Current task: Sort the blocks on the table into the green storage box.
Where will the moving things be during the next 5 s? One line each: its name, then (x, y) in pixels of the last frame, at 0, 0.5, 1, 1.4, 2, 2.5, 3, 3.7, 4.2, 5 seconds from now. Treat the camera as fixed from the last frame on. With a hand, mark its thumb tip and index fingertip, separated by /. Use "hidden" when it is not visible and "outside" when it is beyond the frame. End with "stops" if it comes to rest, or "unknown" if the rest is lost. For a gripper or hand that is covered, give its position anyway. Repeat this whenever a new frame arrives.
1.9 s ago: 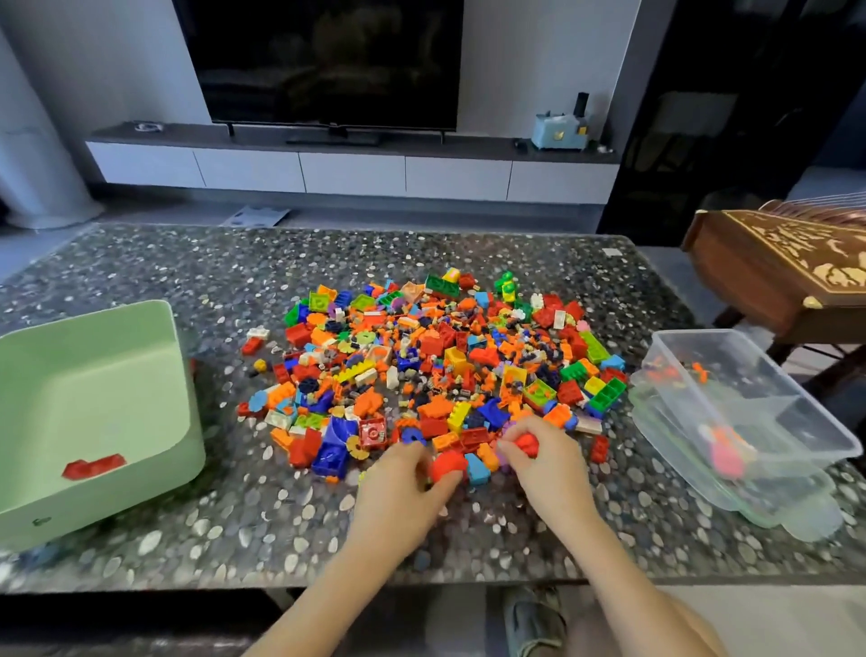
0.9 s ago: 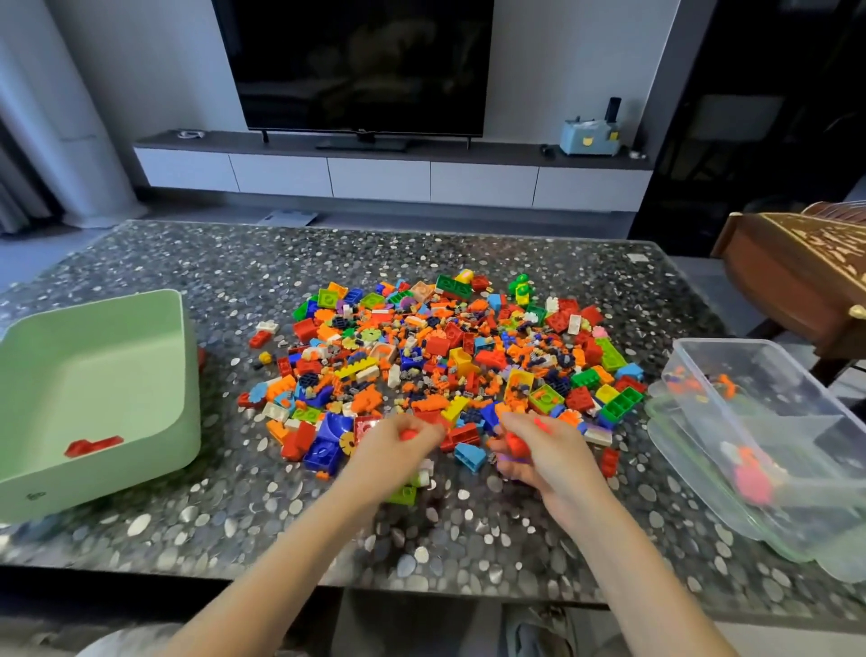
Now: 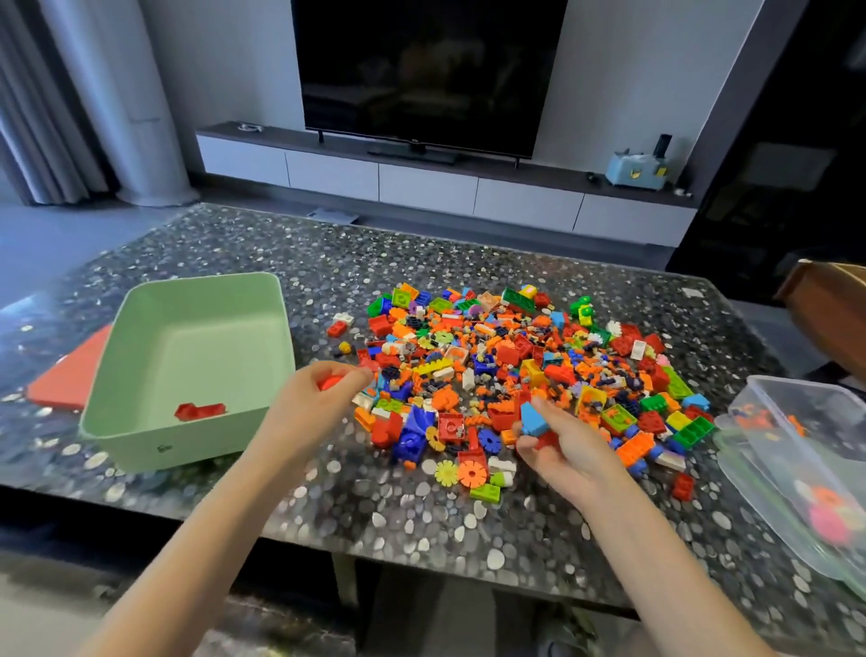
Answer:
red rounded block: (332, 382) (210, 377) (218, 370) (224, 365) stops
light blue sloped block: (533, 419) (225, 392) (191, 386) stops
red rectangular brick: (544, 439) (272, 380) (186, 412) stops
red angled block: (386, 429) (386, 429) (386, 429) (387, 433) hidden hidden (253, 406) stops
dark blue square block: (410, 446) (410, 446) (410, 446) (410, 446) (410, 446) (410, 446) (410, 446) (450, 430) (419, 392) (235, 381)
dark blue curved block: (419, 420) hidden hidden hidden hidden (447, 415) (466, 400) (514, 432) (521, 396) (321, 378)
left hand: (374, 362)/(372, 379) (198, 393)/(210, 344) (239, 380)/(266, 358) (368, 424)/(376, 392) (355, 378)/(358, 354) (313, 391)/(322, 373) (388, 405)/(393, 392) (463, 431)/(453, 401) (435, 378)/(431, 401) (244, 380)/(230, 337)
right hand: (527, 398)/(525, 399) (249, 323)/(240, 339) (353, 333)/(344, 330) (373, 459)/(391, 411) (392, 358)/(406, 348) (429, 393)/(432, 372) (455, 390)/(467, 390) (475, 430)/(489, 400) (485, 375)/(490, 389) (261, 335)/(273, 351)

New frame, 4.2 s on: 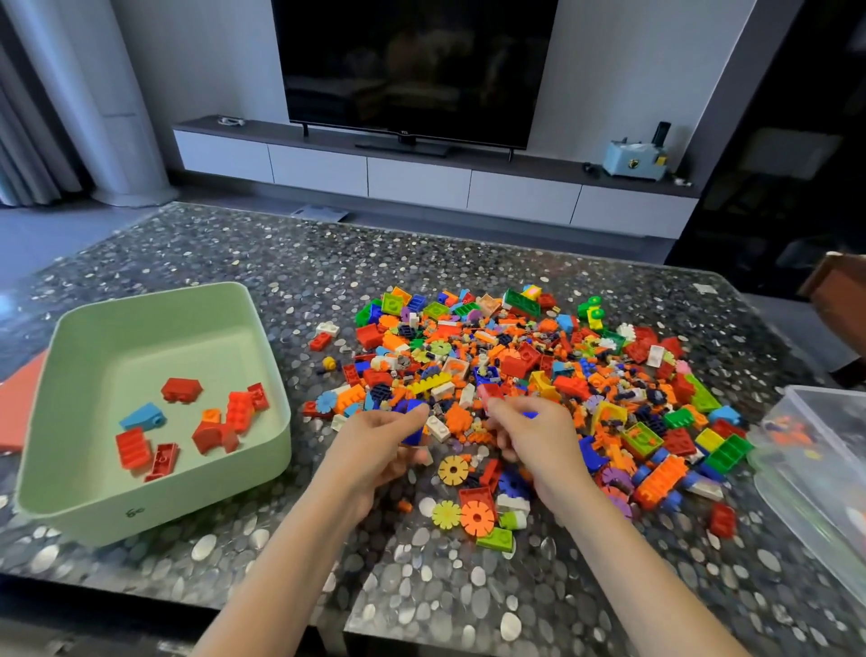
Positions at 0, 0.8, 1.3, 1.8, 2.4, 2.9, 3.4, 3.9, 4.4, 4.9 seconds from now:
dark blue square block: (411, 420) (192, 413) (162, 432) stops
dark blue curved block: (529, 415) (296, 404) (242, 421) stops
red and white block bunch: hidden hidden hidden (494, 469) (575, 465) (590, 462) (549, 476) (527, 441) (303, 382) (173, 372)
left hand: (430, 402)/(426, 428) (199, 413)/(181, 361) (311, 408)/(328, 386) (491, 508)/(479, 468) (537, 527)/(505, 498) (550, 500)/(523, 492) (525, 490)/(510, 511) (362, 369)/(368, 411) (125, 347)/(160, 386) (206, 361)/(227, 374)
right hand: (488, 394)/(494, 411) (211, 363)/(230, 379) (420, 427)/(413, 427) (481, 481)/(475, 443) (555, 474)/(544, 466) (568, 440)/(562, 454) (535, 474)/(540, 469) (533, 410)/(530, 420) (266, 354)/(261, 368) (400, 378)/(383, 371)

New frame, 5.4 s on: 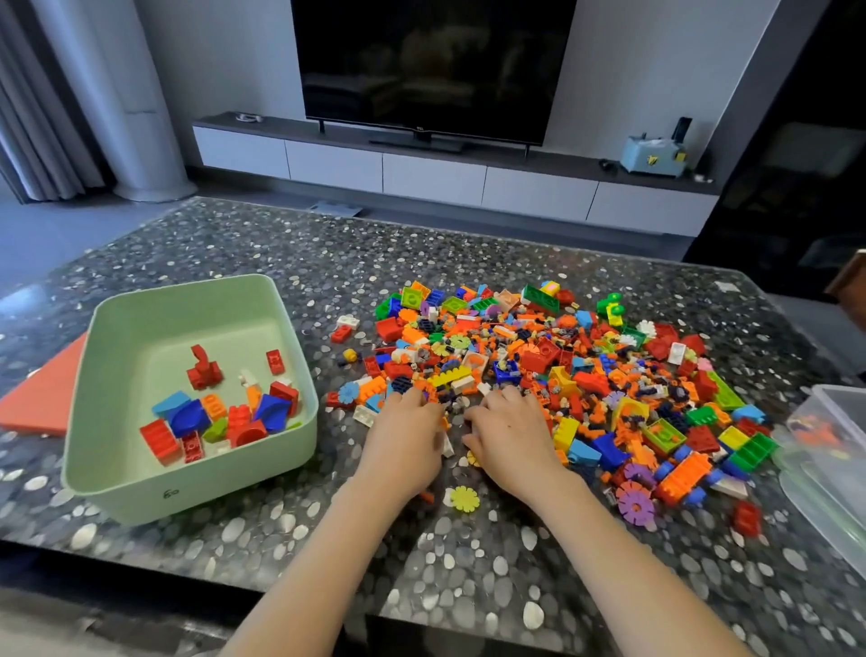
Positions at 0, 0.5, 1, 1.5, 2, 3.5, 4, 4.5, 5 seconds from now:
red square brick: hidden hidden (548, 425) (570, 399) (404, 368) (206, 382) stops
small white brick: hidden (583, 402) (594, 414) (606, 426) (439, 395) (287, 417) stops
small white brick: hidden hidden hidden (436, 423) hidden (239, 412) stops
left hand: (438, 418)/(441, 395) (456, 432)/(448, 413) (439, 429)/(427, 416) (448, 389)/(450, 405) (250, 332)/(238, 343) (541, 447)/(538, 436) (474, 402)/(477, 394) (201, 373)/(190, 340) (260, 374)/(272, 345)
right hand: (458, 423)/(463, 402) (594, 376)/(568, 402) (534, 413)/(566, 418) (575, 390)/(582, 411) (397, 365)/(385, 380) (578, 423)/(572, 427) (540, 403)/(549, 403) (298, 369)/(291, 356) (432, 378)/(416, 370)

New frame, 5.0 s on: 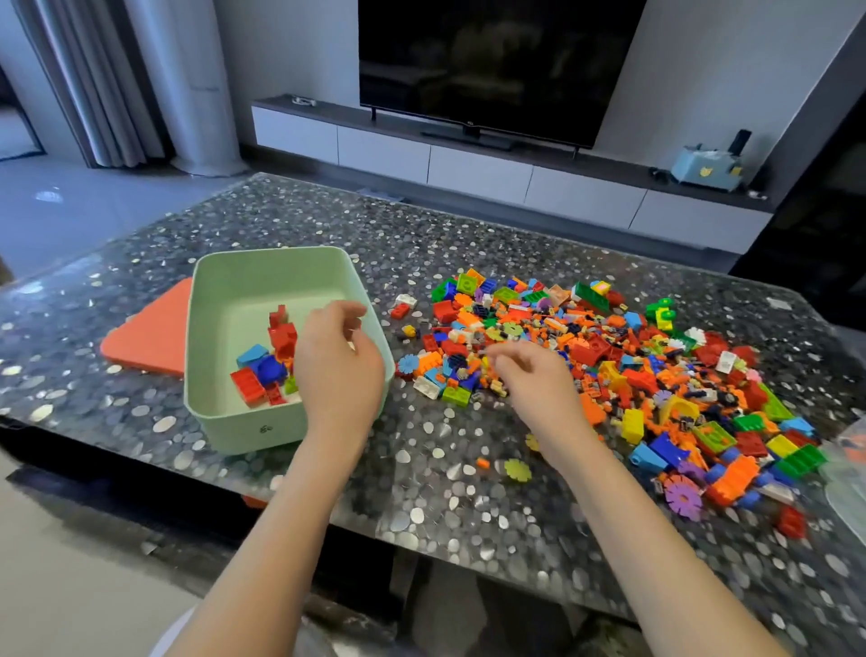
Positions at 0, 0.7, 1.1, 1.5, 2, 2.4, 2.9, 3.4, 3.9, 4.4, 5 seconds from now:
light blue block: (647, 458) (690, 413) (634, 408) (661, 414) (686, 420) (691, 423) (452, 353) hidden hidden hidden hidden
dark blue brick: (668, 450) (676, 426) (578, 404) (607, 406) (608, 407) (584, 371) (320, 342) (312, 357) (304, 372) stops
yellow brick: (632, 424) (632, 424) (632, 424) (632, 424) (655, 411) (681, 399) (421, 333) (375, 353) (334, 372) stops
yellow-orange square block: hidden hidden hidden hidden hidden hidden hidden hidden (608, 366) (611, 375) (587, 390)
left hand: (348, 332)/(359, 308) (527, 412)/(537, 405) (604, 429)/(597, 385) (541, 389)/(538, 394) (609, 408)/(605, 369) (599, 371)/(585, 364) (333, 348)/(335, 333) (380, 329)/(390, 319) (523, 366)/(528, 352) (536, 376)/(536, 376) (527, 375)/(518, 386)
right hand: (498, 353)/(481, 345) (687, 391)/(676, 399) (616, 398)/(586, 402) (662, 405)/(646, 406) (625, 404)/(646, 403) (688, 374)/(653, 402) (411, 338)/(417, 328) (578, 370)/(572, 356) (616, 392)/(605, 369) (595, 371)/(616, 382) (595, 373)/(605, 402)

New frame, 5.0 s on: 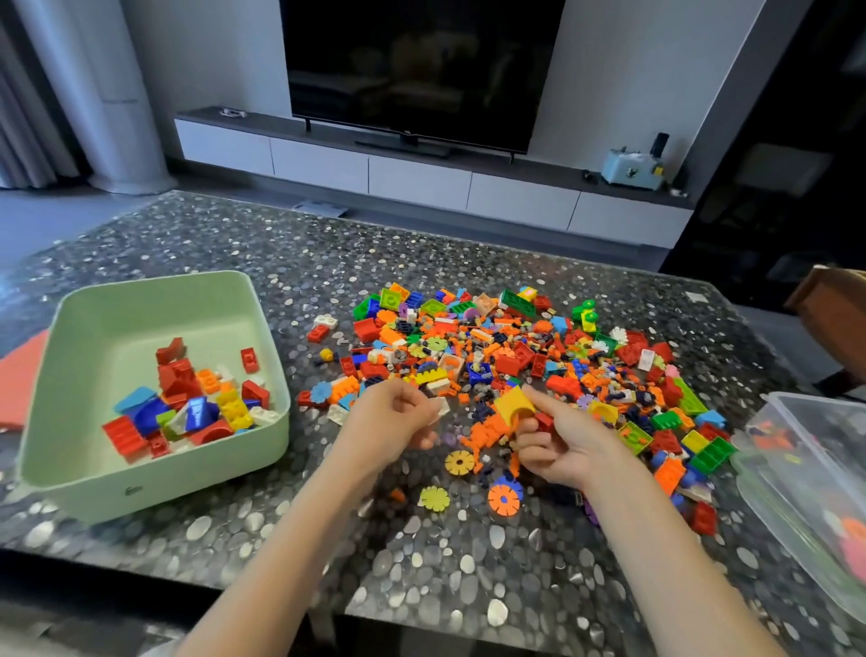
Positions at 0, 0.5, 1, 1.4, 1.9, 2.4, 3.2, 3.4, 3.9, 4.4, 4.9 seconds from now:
yellow-orange square block: (513, 405) (274, 345) (196, 342) stops
small red block: hidden hidden hidden (537, 401) (503, 388) (557, 402) (566, 407) (556, 410) (406, 380) hidden hidden
flat red block: hidden hidden hidden hidden hidden hidden (506, 382) (492, 385) (341, 342) hidden hidden
left hand: (441, 399)/(433, 411) (192, 376)/(208, 351) (266, 362)/(287, 345) (379, 367)/(397, 358) (409, 360)/(424, 353) (493, 387)/(486, 374) (494, 377)/(481, 396) (481, 378)/(476, 391) (332, 354)/(332, 349) (231, 359)/(244, 340) (457, 447)/(446, 429)
right hand: (516, 389)/(525, 419) (270, 337)/(254, 348) (501, 397)/(490, 368) (521, 396)/(524, 390) (494, 391)/(506, 376) (542, 383)/(545, 392) (552, 385)/(552, 392) (544, 390)/(546, 399) (389, 355)/(391, 356) (358, 345)/(339, 385) (485, 418)/(503, 387)

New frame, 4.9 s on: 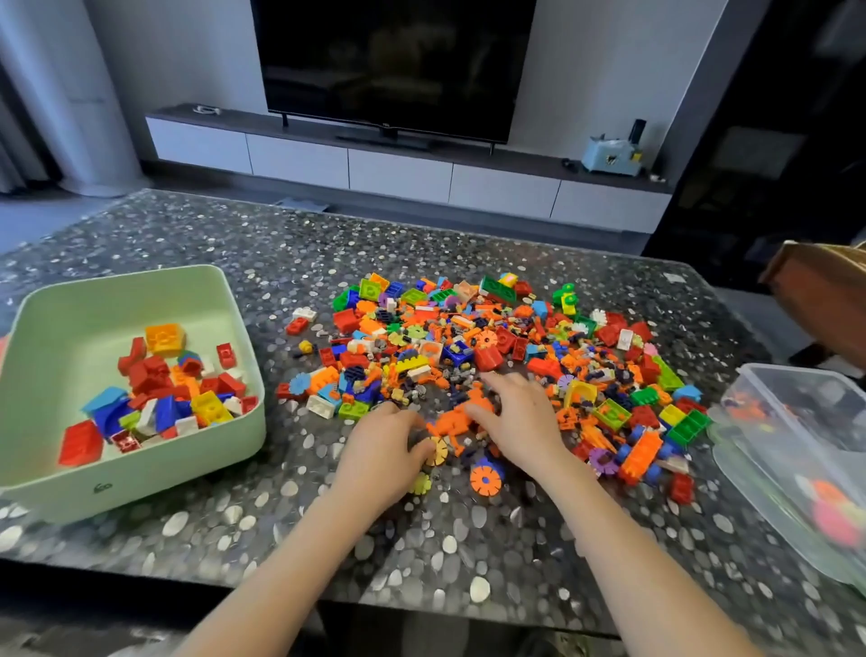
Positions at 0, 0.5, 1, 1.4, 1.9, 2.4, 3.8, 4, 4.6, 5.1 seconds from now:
orange gear piece: (484, 480) (482, 477) (490, 463) (627, 467) hidden hidden hidden hidden hidden outside
yellow gear piece: (436, 451) (432, 434) (434, 479) (479, 465) (534, 447) hidden hidden hidden hidden hidden
purple gear piece: (584, 482) (584, 482) (584, 482) (584, 482) (583, 472) (651, 494) hidden hidden outside hidden
left hand: (435, 430)/(424, 413) (430, 419)/(427, 426) (443, 477)/(435, 469) (475, 455)/(461, 454) (539, 436)/(541, 428) (559, 443)/(538, 439) (594, 422)/(582, 447) (600, 402)/(587, 406) (841, 467)/(865, 475) outside
right hand: (463, 401)/(481, 370) (464, 471)/(487, 451) (470, 470)/(478, 460) (611, 471)/(600, 460) (565, 467)/(583, 448) (631, 481)/(651, 490) (673, 446)/(664, 451) (689, 441)/(680, 464) outside outside

